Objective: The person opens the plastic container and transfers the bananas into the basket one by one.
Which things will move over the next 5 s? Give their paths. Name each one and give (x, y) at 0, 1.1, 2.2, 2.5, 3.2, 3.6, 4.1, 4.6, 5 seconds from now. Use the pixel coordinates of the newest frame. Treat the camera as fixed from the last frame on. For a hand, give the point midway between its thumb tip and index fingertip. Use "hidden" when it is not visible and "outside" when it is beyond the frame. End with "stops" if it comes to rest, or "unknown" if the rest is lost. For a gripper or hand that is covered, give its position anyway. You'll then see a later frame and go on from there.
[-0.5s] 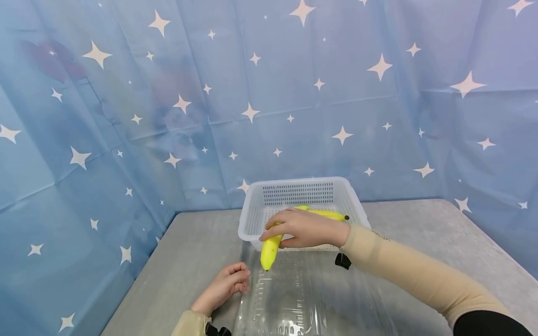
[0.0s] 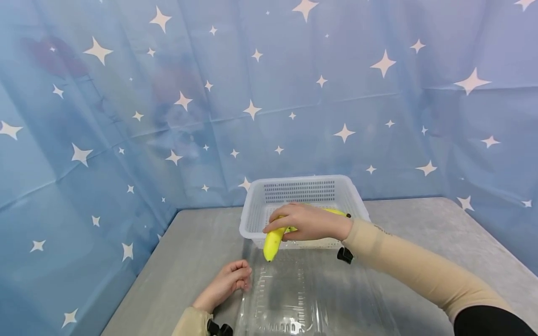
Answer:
yellow banana: (278, 232) (281, 217) (283, 206) (283, 203) (287, 203) (285, 211) (285, 215) stops
right hand: (280, 238) (283, 221) (284, 211) (286, 208) (291, 208) (289, 216) (291, 220) (291, 218) (294, 215)

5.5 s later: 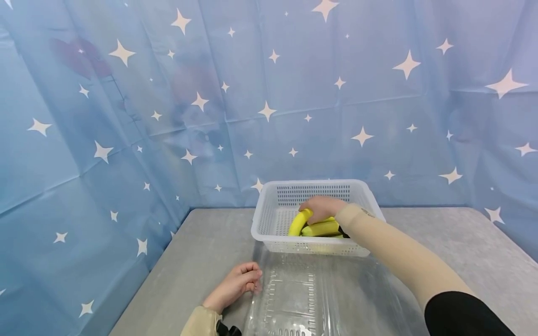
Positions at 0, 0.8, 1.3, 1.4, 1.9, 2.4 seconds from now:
right hand: (310, 217) (325, 215) (332, 206) (333, 203) (356, 191) (394, 208)

